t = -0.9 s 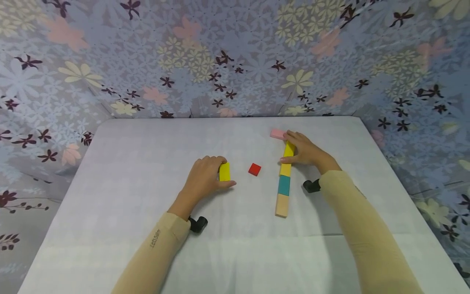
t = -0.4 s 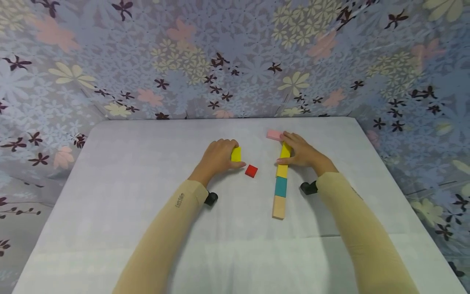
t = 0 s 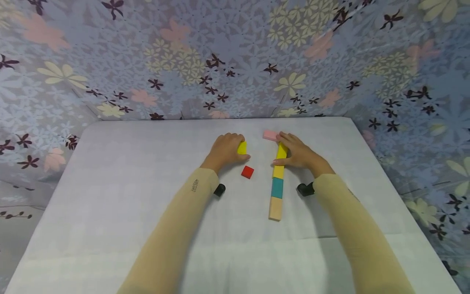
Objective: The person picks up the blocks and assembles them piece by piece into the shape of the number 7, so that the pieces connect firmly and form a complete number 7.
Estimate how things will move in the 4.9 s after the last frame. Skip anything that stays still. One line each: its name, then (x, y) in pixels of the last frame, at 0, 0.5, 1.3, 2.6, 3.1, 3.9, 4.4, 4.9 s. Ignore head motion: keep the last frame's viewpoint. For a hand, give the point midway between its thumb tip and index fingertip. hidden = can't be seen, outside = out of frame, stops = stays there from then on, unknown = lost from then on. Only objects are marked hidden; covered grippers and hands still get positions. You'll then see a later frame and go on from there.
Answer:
yellow rectangular block: (242, 148) (251, 140) (256, 135) stops
small red square block: (248, 172) (248, 172) (248, 172) (248, 172) (242, 163) (241, 138) (242, 134) (245, 131)
left hand: (252, 149) (258, 142) (259, 138) (257, 172) (249, 164) (246, 138) (247, 134) (248, 133)

